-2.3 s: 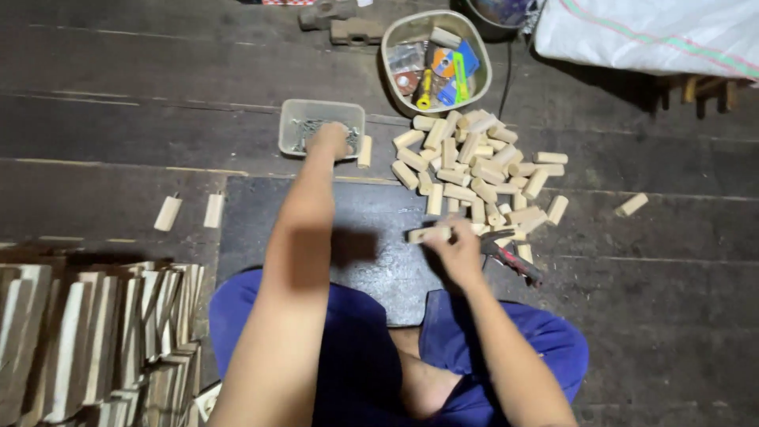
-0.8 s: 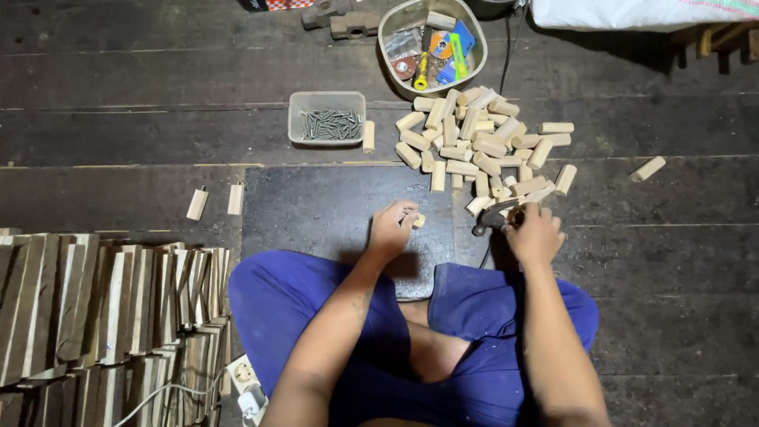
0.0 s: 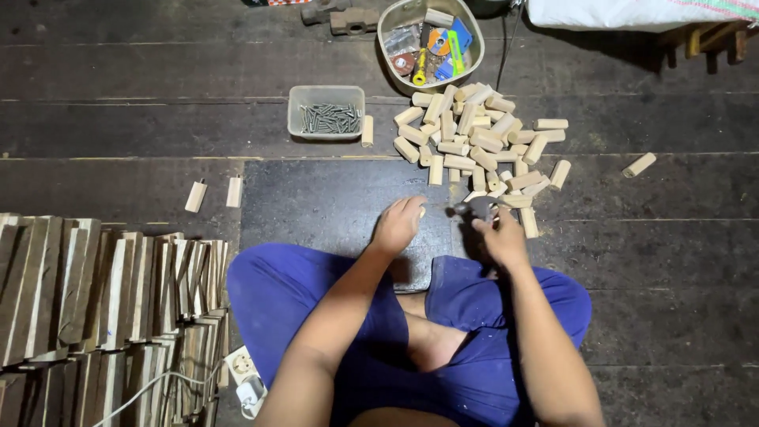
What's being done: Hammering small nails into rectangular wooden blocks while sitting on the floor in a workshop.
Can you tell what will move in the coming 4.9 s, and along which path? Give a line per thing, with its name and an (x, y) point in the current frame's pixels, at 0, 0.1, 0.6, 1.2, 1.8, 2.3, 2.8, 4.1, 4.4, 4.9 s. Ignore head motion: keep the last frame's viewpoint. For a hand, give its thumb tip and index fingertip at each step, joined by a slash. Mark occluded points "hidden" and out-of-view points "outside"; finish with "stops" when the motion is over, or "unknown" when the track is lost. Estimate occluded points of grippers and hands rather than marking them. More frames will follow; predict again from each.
claw hammer with red and black handle: (482, 216) (473, 232) (455, 233) (455, 227) (440, 219) (437, 221) (457, 217) (446, 229) (443, 227) (440, 224)
left hand: (421, 207)/(426, 201) (422, 207)/(425, 199) (416, 207)/(415, 195) (419, 217)/(413, 199) (417, 218)/(412, 196) (414, 218)/(410, 198) (424, 215)/(415, 202) (422, 216)/(422, 215) (423, 217)/(422, 212) (426, 222)/(422, 213)
right hand: (479, 222)/(489, 225) (472, 223)/(476, 223) (452, 240)/(462, 216) (435, 251)/(454, 216) (442, 245)/(430, 217) (435, 246)/(437, 214) (446, 245)/(462, 214) (441, 252)/(448, 234) (438, 252)/(451, 227) (435, 248)/(446, 227)

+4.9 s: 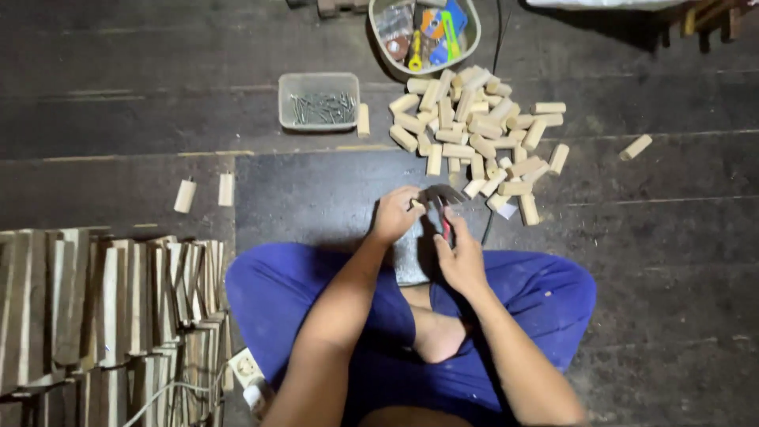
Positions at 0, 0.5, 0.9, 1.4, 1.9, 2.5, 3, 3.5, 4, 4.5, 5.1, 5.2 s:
claw hammer with red and black handle: (444, 213) (444, 213) (448, 211) (440, 215) (466, 210) (436, 217) (480, 202) (520, 201) (545, 217) stops
small wooden block: (416, 208) (417, 205) (416, 198) (415, 207) (416, 195) (411, 204) (413, 195) (248, 212) (198, 209) stops
small wooden block: hidden hidden hidden hidden hidden hidden hidden hidden (459, 189) (425, 199) stops
left hand: (427, 208)/(423, 199) (426, 206)/(422, 196) (425, 205)/(417, 193) (419, 209)/(416, 186) (423, 200)/(414, 182) (426, 206)/(417, 183) (417, 199)/(410, 178) (244, 186)/(239, 176) (325, 109)/(325, 96) (334, 111)/(338, 105) (411, 183)/(417, 172) (419, 195)/(421, 176)
right hand: (439, 237)/(449, 215) (441, 238)/(451, 219) (440, 245)/(446, 230) (443, 242)/(448, 227) (450, 238)/(453, 241) (442, 244)/(444, 234) (475, 232)/(484, 202) (518, 203)/(524, 190) (465, 192)/(464, 178) (418, 205)/(425, 194) (414, 213)/(429, 203) (415, 214)/(429, 201)

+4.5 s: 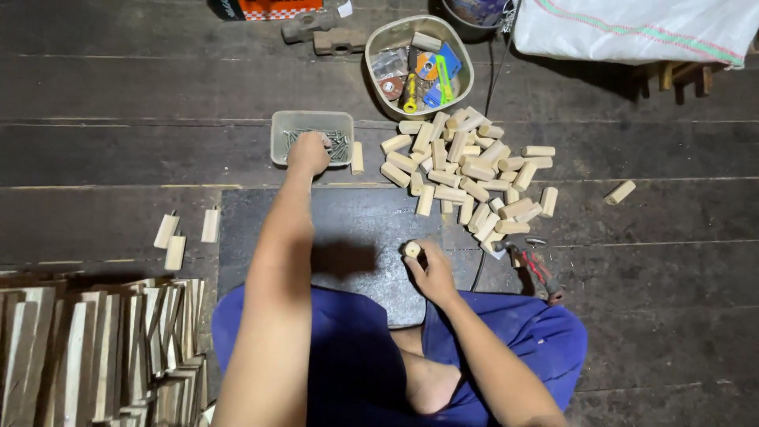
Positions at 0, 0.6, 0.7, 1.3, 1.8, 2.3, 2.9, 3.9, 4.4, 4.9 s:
claw hammer with red and black handle: (533, 264) (533, 264) (533, 264) (533, 264) (533, 264) (514, 254) (434, 259) (457, 273) (438, 256) (473, 260)
left hand: (321, 153)/(326, 146) (399, 239)/(405, 227) (407, 249)/(409, 230) (417, 248)/(413, 245) (420, 253)/(420, 250) (422, 250)/(411, 242) (411, 252)/(405, 241) (419, 253)/(413, 235) (416, 254)/(411, 246) (415, 252)/(407, 249)
right hand: (405, 256)/(412, 244) (401, 263)/(416, 253) (402, 265)/(416, 252) (400, 263)/(421, 255) (409, 267)/(420, 251) (509, 268)/(520, 268) (442, 294)/(438, 263) (452, 302)/(461, 262) (446, 296)/(445, 271) (452, 291)/(468, 276)

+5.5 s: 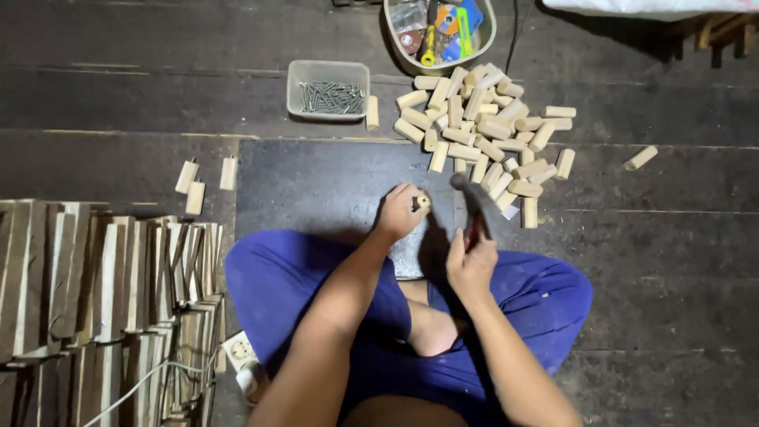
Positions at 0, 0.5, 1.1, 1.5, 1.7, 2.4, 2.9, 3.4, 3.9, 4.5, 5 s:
claw hammer with red and black handle: (476, 213) (473, 217) (498, 204) (545, 208) (555, 219) (555, 219) (555, 219) (555, 219) (555, 219) (566, 214) (537, 231)
small wooden block: (422, 203) (422, 202) (413, 199) (229, 177) (228, 182) (224, 204) stops
small wooden block: hidden hidden hidden hidden (491, 184) (428, 177) (414, 195) stops
left hand: (426, 208)/(419, 204) (428, 211)/(418, 205) (418, 206)/(412, 193) (229, 181)/(222, 173) (232, 157)/(215, 139) (328, 95)/(335, 100) (414, 175)/(418, 171) (412, 191)/(411, 188) (424, 196)/(425, 193) (418, 199)/(425, 182) (420, 198)/(413, 189)
right hand: (453, 235)/(459, 230) (453, 240)/(462, 221) (483, 230)/(504, 206) (534, 220)/(554, 193) (495, 198)/(491, 184) (425, 184)/(433, 171) (404, 201)/(418, 196) (403, 200)/(421, 205) (410, 196)/(420, 203) (527, 221)/(565, 219) (534, 213)/(540, 217)

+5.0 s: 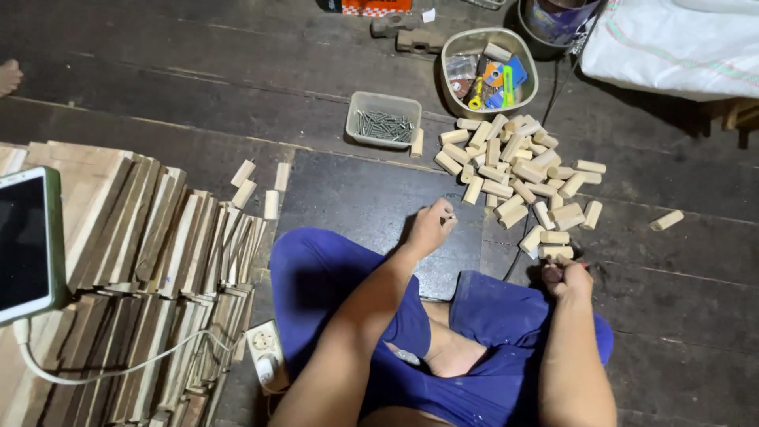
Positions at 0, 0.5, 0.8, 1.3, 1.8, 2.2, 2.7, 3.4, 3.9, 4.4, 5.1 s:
claw hammer with red and black handle: (557, 274) (501, 229) (463, 229) (463, 228) (474, 244) (475, 236) (467, 234) (484, 239) (488, 253) (464, 235) (454, 230)
small wooden block: (448, 221) (445, 216) (446, 220) (446, 218) (443, 215) (447, 222) (446, 227) (446, 222) (444, 226) (442, 230) (438, 234)
left hand: (454, 221)/(448, 212) (448, 219)/(446, 204) (444, 223)/(447, 202) (444, 227)/(447, 204) (451, 220)/(443, 212) (450, 221)/(450, 220) (453, 226)/(453, 226) (450, 225)/(448, 223) (449, 229)/(453, 215) (445, 232)/(450, 225) (440, 233)/(444, 232)
right hand: (556, 253)/(562, 258) (485, 251)/(510, 226) (463, 258)/(469, 229) (463, 258)/(464, 232) (466, 270)/(474, 240) (470, 264)/(478, 235) (466, 262)/(468, 240) (481, 263)/(485, 241) (480, 275)/(492, 247) (462, 261)/(466, 236) (465, 260)/(464, 239)

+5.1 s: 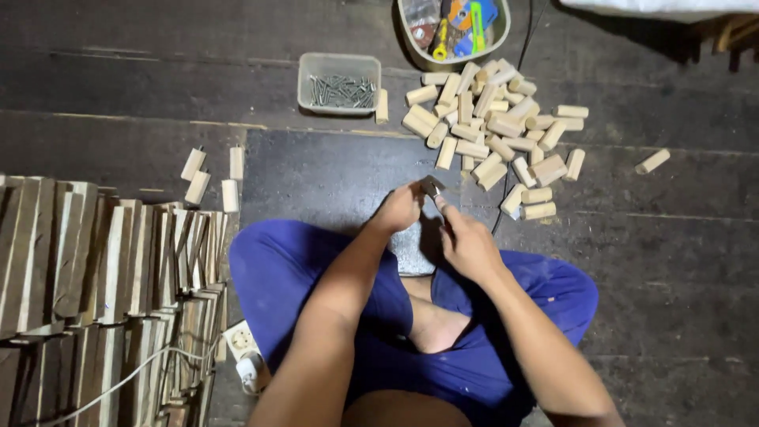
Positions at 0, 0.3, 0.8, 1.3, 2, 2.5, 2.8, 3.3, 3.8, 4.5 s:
claw hammer with red and black handle: (435, 195) (445, 193) (437, 193) (448, 199) (443, 197) (467, 203) (439, 205) (467, 202) (461, 226) (461, 226)
small wooden block: (419, 199) (424, 197) (417, 204) (424, 200) (422, 194) (419, 187) (420, 194) (427, 174) (335, 178) (217, 184)
small wooden block: (540, 211) (540, 211) (540, 211) (540, 211) (540, 211) (540, 211) (540, 211) (540, 211) (543, 186) (482, 176)
left hand: (420, 199)/(425, 197) (425, 196)/(428, 191) (423, 197)/(426, 195) (421, 205)/(428, 189) (424, 198)/(423, 196) (422, 205)/(422, 203) (424, 201)/(425, 197) (429, 189)/(435, 174) (229, 171)/(225, 166) (366, 94)/(366, 87)
right hand: (445, 231)/(443, 208) (446, 227)/(445, 209) (447, 222)/(446, 209) (448, 233)/(449, 215) (449, 227)/(451, 211) (448, 229)/(452, 223) (449, 233)/(450, 229) (458, 230)/(472, 210) (526, 191)/(543, 181) (476, 196)/(477, 184)

